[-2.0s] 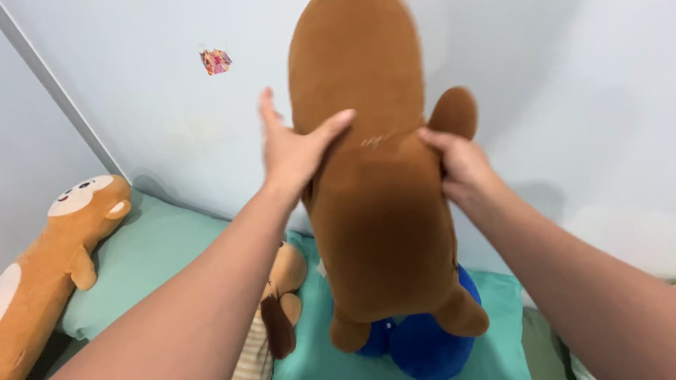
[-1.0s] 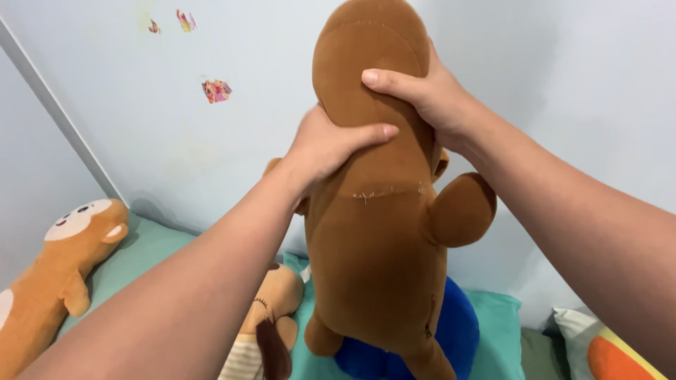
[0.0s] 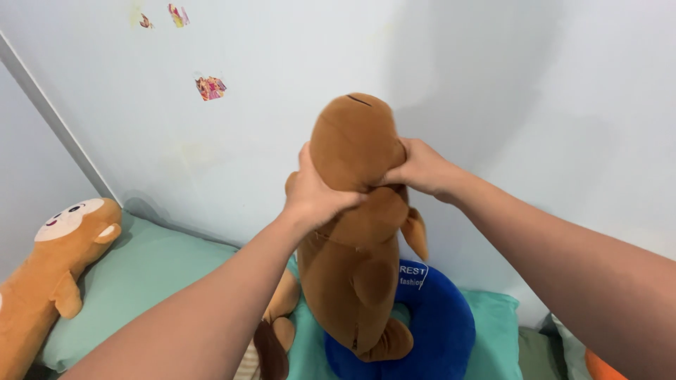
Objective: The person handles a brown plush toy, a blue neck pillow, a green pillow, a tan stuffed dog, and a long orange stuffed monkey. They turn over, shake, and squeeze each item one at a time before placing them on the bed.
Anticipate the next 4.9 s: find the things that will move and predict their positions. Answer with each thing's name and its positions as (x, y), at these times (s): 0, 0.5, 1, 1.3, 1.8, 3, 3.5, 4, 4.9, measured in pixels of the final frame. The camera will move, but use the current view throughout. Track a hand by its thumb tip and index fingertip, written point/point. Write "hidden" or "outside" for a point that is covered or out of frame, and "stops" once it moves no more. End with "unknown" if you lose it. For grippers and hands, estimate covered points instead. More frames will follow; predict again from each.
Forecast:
brown plush toy: (354, 232) (377, 185) (402, 189) (395, 205) (403, 193) (432, 183) (434, 165) (428, 175) (435, 152)
left hand: (366, 197)/(316, 138) (353, 122)/(349, 105) (354, 83)/(381, 87) (327, 101)/(338, 117) (382, 197)/(367, 159) (374, 126)/(358, 114) (356, 134)/(390, 150) (419, 174)/(387, 147) (406, 215)/(393, 187)
right hand: (372, 182)/(369, 158) (445, 220)/(429, 204) (430, 133)/(406, 137) (437, 159)/(420, 158) (450, 148)/(431, 147) (476, 171)/(453, 168) (503, 117)/(456, 117) (488, 116)/(441, 129) (529, 143)/(458, 151)

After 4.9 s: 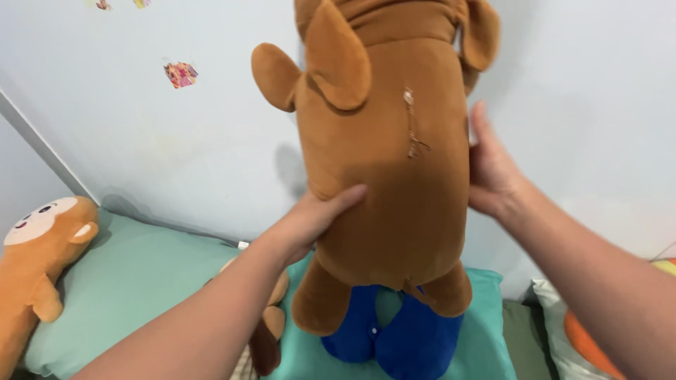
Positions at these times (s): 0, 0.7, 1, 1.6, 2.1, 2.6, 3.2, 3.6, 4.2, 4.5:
brown plush toy: (386, 121) (482, 179) (603, 209) outside (662, 288) (648, 282) stops
blue neck pillow: (393, 327) (393, 327) (393, 327) (393, 327) (393, 327) (393, 292) (413, 234) (429, 173) (413, 141) (420, 138)
left hand: (368, 190)/(357, 164) (414, 217)/(409, 167) (490, 210)/(472, 165) (417, 313)/(403, 276) (381, 305)/(363, 275) (341, 299)/(302, 283) (328, 240)/(355, 255) (296, 186)/(347, 192) (311, 168)/(330, 177) (295, 169)/(321, 185)
right hand: (482, 104)/(417, 120) (518, 205)/(496, 192) (625, 244)/(597, 227) outside outside/(670, 335) (569, 291)/(575, 299) (476, 269)/(458, 265) (505, 213)/(483, 207) (467, 172)/(455, 170) (487, 173)/(467, 166)

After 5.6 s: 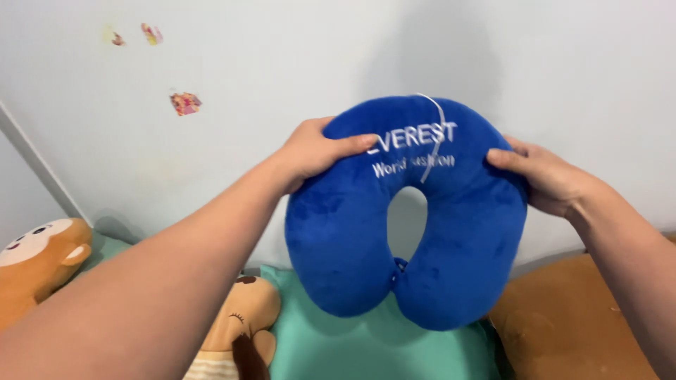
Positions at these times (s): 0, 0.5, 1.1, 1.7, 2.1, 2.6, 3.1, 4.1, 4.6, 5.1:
brown plush toy: (576, 322) (576, 322) outside outside outside outside (667, 330) (642, 317) stops
blue neck pillow: (407, 211) (497, 239) (570, 244) (638, 204) (664, 178) outside outside outside outside outside
left hand: (373, 141)/(365, 137) (454, 204)/(445, 180) (494, 206)/(481, 197) (543, 155)/(537, 158) (581, 126)/(577, 125) (630, 159)/(615, 180) (636, 224)/(610, 232) (540, 240)/(527, 238) (452, 236)/(441, 234) (467, 244)/(457, 242)
right hand: (486, 156)/(469, 147) (572, 200)/(561, 191) (638, 318)/(640, 350) outside outside outside outside outside (647, 247)/outside (624, 263)/(661, 225)

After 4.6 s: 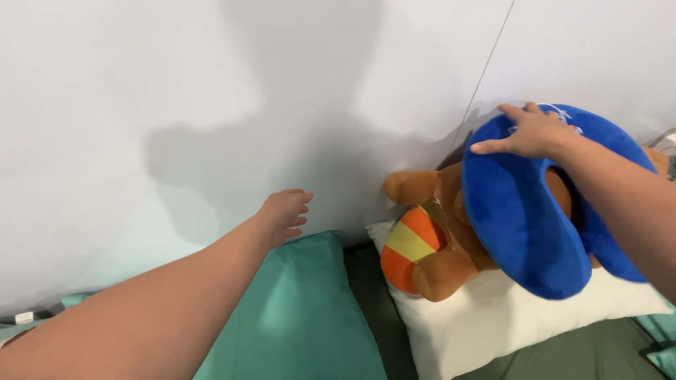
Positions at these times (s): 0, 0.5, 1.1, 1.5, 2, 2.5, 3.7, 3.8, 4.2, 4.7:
blue neck pillow: (555, 195) (568, 212) (572, 197) (583, 180) (559, 175) (545, 178) (547, 190) (549, 194) (561, 193) (484, 215)
left hand: (308, 196)/(303, 194) (326, 200)/(321, 198) (453, 159)/(432, 127) (510, 186)/(501, 118) (514, 206)/(504, 125) (506, 214)/(496, 139) (495, 197)/(473, 124) (487, 196)/(463, 125) (386, 220)/(367, 168) (256, 324)/(230, 292)
right hand: (479, 155)/(503, 109) (464, 176)/(488, 131) (475, 173)/(499, 140) (485, 155)/(537, 103) (524, 150)/(560, 108) (510, 173)/(542, 122) (512, 167)/(551, 120) (509, 167)/(548, 120) (440, 174)/(449, 152) (351, 279)/(362, 243)

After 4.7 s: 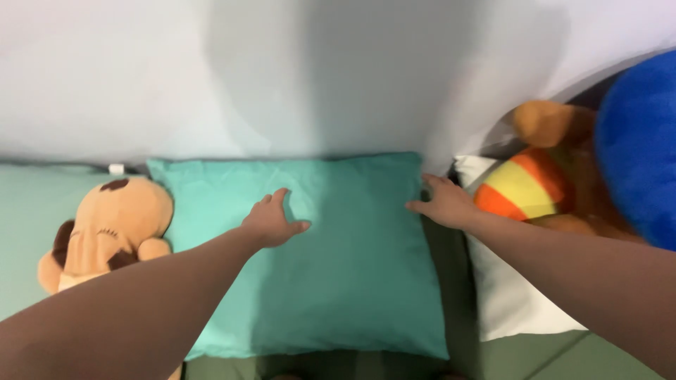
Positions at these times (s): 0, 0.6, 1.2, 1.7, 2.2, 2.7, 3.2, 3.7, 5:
teal green pillow: (312, 253) (304, 246) (326, 204) (380, 128) (385, 165) (342, 195) (344, 167) (322, 186) (261, 196)
left hand: (306, 227)/(283, 190) (290, 260)/(267, 217) (288, 230)/(238, 171) (256, 96)/outside (247, 104)/(228, 88) (242, 89)/(238, 55) (217, 127)/(209, 106) (77, 49)/(101, 50) (282, 33)/(276, 8)
right hand: (410, 206)/(428, 173) (389, 208)/(403, 218) (371, 139)/(398, 120) (355, 15)/outside outside outside outside (412, 89)/(398, 39) (343, 89)/outside

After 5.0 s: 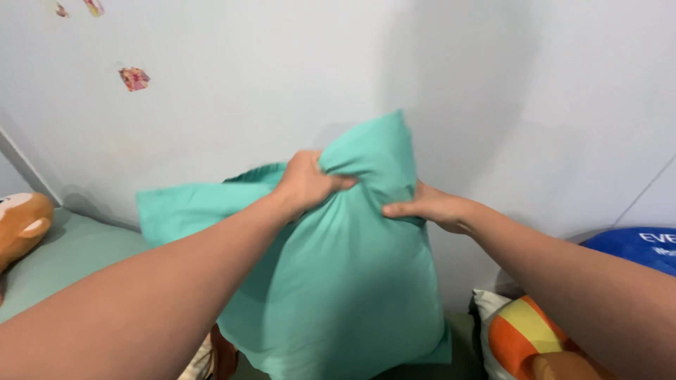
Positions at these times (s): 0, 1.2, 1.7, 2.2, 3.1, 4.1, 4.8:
teal green pillow: (327, 269) (355, 298) (336, 287) (339, 301) (341, 213) (365, 239) (355, 254)
left hand: (355, 183)/(353, 170) (305, 320)/(309, 252) (271, 307)/(256, 257) (264, 298)/(256, 271) (265, 152)/(287, 159) (284, 193)/(274, 184) (261, 180)/(264, 180)
right hand: (386, 215)/(388, 167) (370, 291)/(359, 248) (343, 285)/(339, 219) (440, 274)/(437, 254) (495, 182)/(484, 205) (485, 134)/(483, 129) (497, 203)/(497, 182)

